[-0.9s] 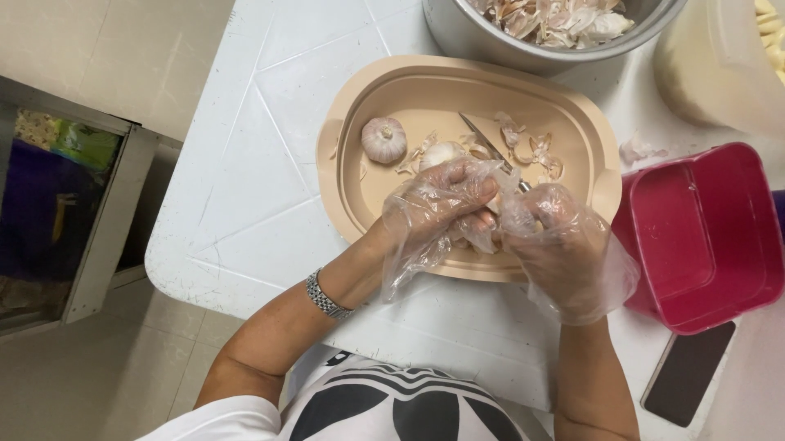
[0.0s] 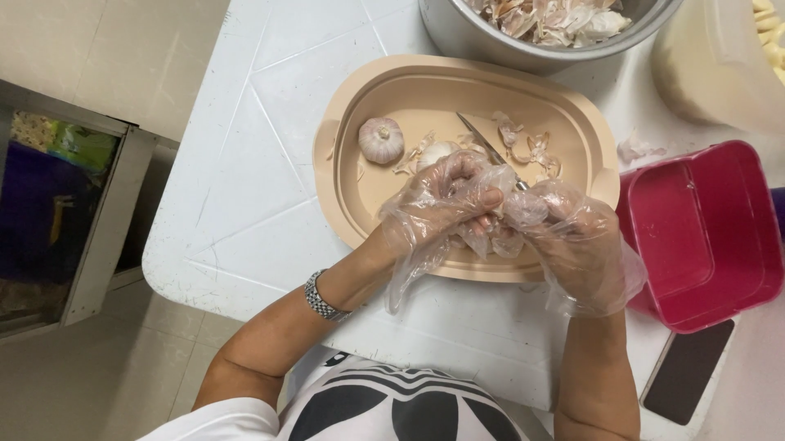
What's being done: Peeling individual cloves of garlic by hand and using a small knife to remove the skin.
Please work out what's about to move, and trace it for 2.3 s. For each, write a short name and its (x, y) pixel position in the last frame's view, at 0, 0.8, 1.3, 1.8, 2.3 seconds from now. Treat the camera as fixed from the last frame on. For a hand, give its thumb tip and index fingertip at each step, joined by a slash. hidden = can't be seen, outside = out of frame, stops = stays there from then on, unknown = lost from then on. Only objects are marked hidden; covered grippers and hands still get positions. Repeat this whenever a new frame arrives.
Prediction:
garlic clove: (500, 208) (498, 206) (492, 204) (485, 204) (484, 205)
left hand: (507, 193)/(491, 180) (508, 181)/(492, 174) (502, 178)/(492, 180) (494, 175)/(480, 188) (491, 185)/(475, 200)
right hand: (507, 204)/(517, 197) (490, 198)/(502, 201) (490, 194)/(500, 195) (483, 208)/(512, 209) (495, 207)/(505, 203)

